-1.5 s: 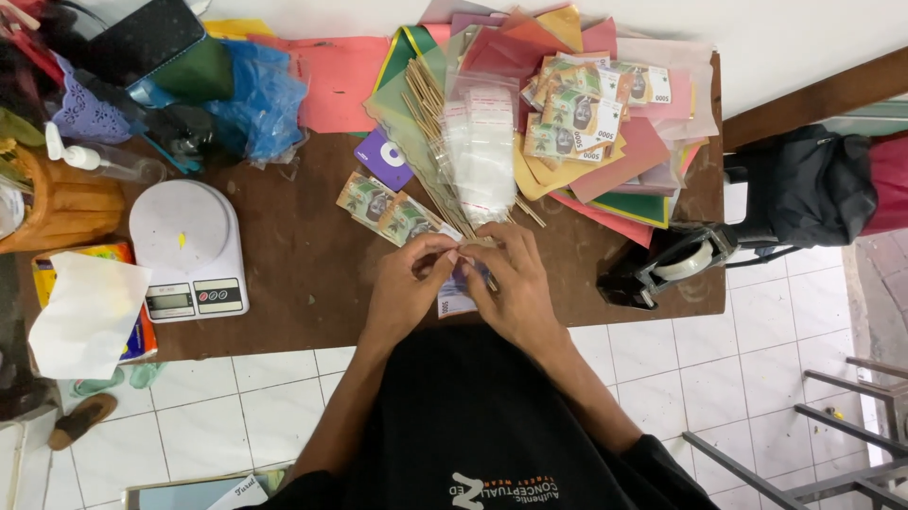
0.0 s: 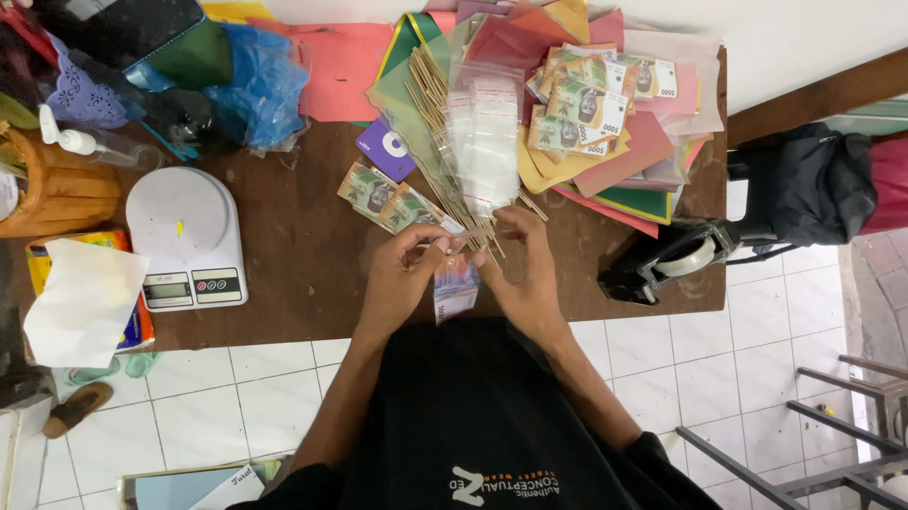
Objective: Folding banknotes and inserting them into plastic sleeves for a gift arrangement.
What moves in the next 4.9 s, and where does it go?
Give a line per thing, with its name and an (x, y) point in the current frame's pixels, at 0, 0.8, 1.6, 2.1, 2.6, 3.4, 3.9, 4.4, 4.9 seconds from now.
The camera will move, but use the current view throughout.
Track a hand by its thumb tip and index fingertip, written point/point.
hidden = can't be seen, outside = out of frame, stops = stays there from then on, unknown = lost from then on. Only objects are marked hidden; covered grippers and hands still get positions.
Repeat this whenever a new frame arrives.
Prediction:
folded banknote in clear plastic sleeve: (455, 283) (463, 284) (463, 272) (458, 276) (454, 277) (541, 285) (560, 291) stops
left hand: (446, 241)/(452, 232) (456, 262)/(467, 247) (458, 252)/(464, 243) (454, 257)/(458, 245) (449, 254)/(451, 246) (537, 265)/(537, 258) (559, 269)/(556, 264) (568, 270)/(565, 265) (567, 275)/(566, 271)
right hand: (476, 257)/(498, 213) (511, 239)/(482, 239) (481, 258)/(484, 248) (488, 258)/(491, 252) (600, 264)/(599, 263) (647, 286)/(677, 291) (659, 292)/(655, 292) (663, 291)/(656, 295) (649, 298)/(639, 303)

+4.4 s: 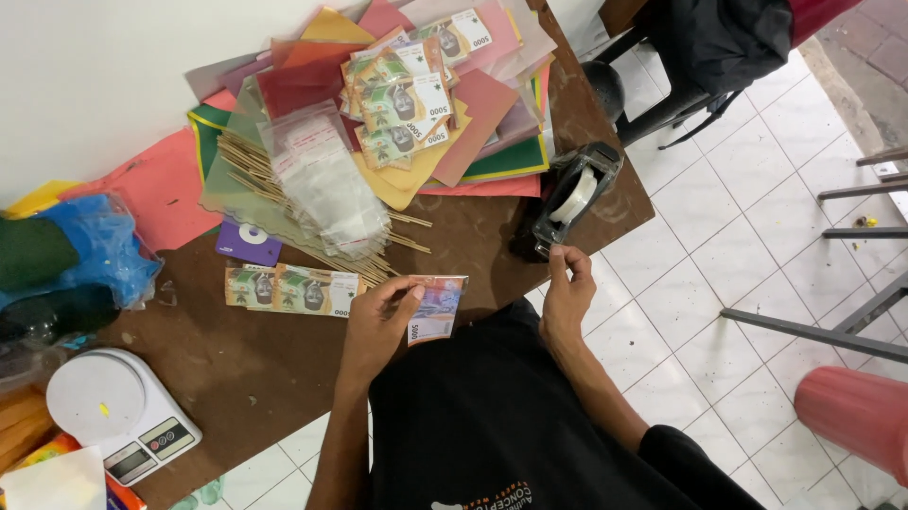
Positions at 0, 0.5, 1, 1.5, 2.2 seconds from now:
left hand: (424, 293)/(426, 285) (427, 297)/(431, 290) (416, 297)/(419, 288) (406, 282)/(410, 273) (415, 290)/(417, 278)
right hand: (554, 248)/(552, 253) (544, 262)/(539, 269) (519, 268)/(518, 272) (451, 293)/(463, 246) (432, 284)/(440, 249)

